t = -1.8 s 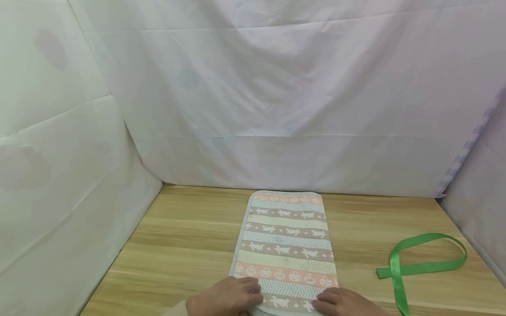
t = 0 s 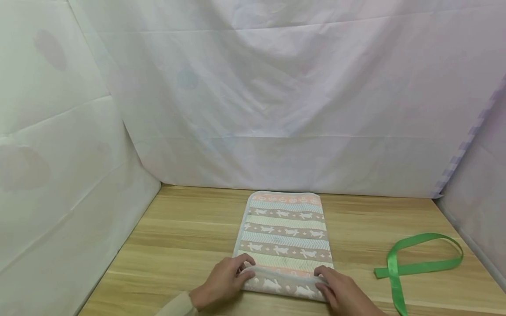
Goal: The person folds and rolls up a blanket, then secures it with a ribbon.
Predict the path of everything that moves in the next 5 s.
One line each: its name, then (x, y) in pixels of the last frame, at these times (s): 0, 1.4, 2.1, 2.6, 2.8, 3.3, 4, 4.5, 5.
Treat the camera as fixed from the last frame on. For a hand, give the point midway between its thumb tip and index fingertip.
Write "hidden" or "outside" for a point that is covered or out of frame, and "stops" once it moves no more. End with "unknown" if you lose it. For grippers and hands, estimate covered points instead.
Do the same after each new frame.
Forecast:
pastel striped patterned blanket: (284, 247) (284, 245) (284, 244) (284, 241) (283, 239) (283, 235) stops
left hand: (256, 273) (256, 277) (259, 284) (256, 275) (258, 268) (258, 255) (253, 244) stops
right hand: (316, 284) (309, 296) (313, 292) (315, 284) (314, 278) (315, 262) (314, 257) (314, 258) (313, 265)

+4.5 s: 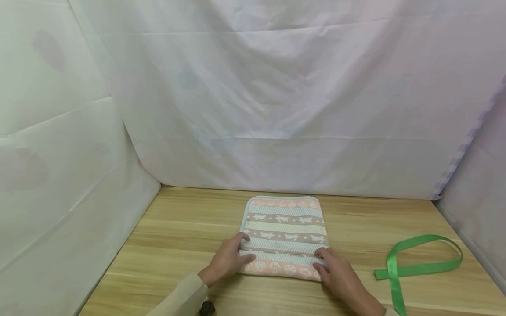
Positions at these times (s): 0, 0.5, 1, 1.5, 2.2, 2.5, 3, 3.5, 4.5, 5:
left hand: (253, 252) (255, 254) (261, 261) (258, 265) (257, 260) (258, 255) (259, 251) (254, 239) (253, 241) (256, 243)
right hand: (315, 264) (315, 272) (312, 280) (315, 277) (316, 270) (315, 267) (314, 265) (317, 252) (317, 254) (313, 260)

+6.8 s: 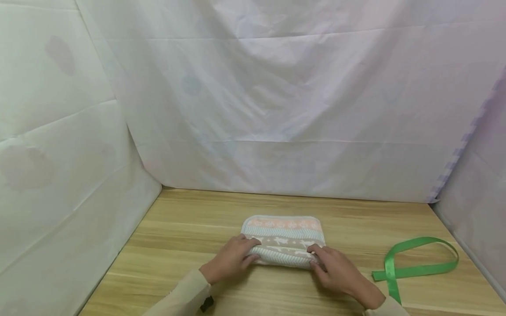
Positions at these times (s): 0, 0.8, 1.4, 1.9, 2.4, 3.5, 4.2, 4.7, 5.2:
pastel striped patterned blanket: (283, 241) (284, 246) (283, 245) (283, 245) (284, 245) (283, 243) (286, 253) stops
left hand: (261, 253) (259, 246) (258, 246) (259, 246) (262, 247) (263, 254) (263, 256) (263, 248) (261, 241)

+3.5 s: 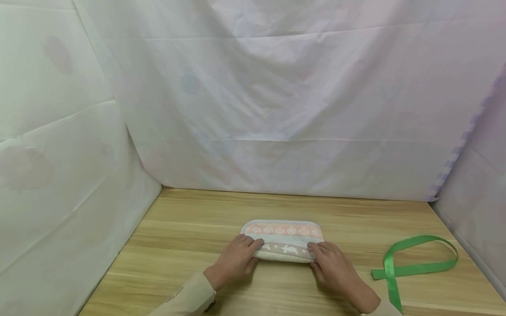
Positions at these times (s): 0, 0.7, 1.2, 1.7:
pastel striped patterned blanket: (282, 241) (284, 251) stops
left hand: (261, 252) (262, 254) (262, 246) (260, 240)

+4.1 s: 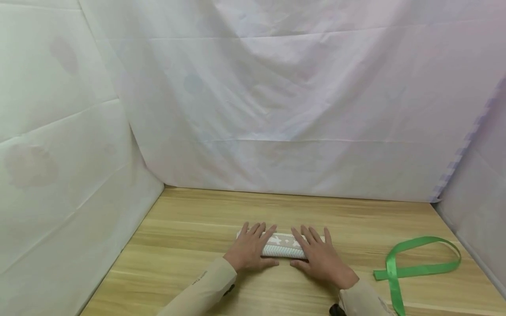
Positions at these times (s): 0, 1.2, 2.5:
pastel striped patterned blanket: (284, 245) (287, 226) (290, 226)
left hand: (278, 245) (272, 221) (283, 221)
right hand: (293, 247) (308, 222) (330, 221)

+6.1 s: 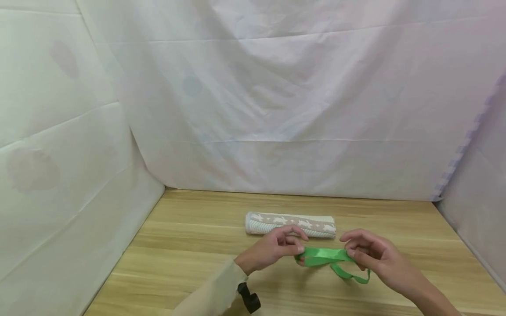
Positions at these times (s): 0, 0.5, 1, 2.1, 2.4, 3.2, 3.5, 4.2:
green satin ribbon: (332, 256) (322, 249) (314, 245) (298, 249) stops
left hand: (307, 248) (277, 237) (254, 235) (209, 235) (205, 235) (197, 236) (195, 235) (193, 234)
right hand: (349, 248) (366, 249) (376, 244) (391, 248) (395, 250) (400, 255) (397, 254) (406, 253)

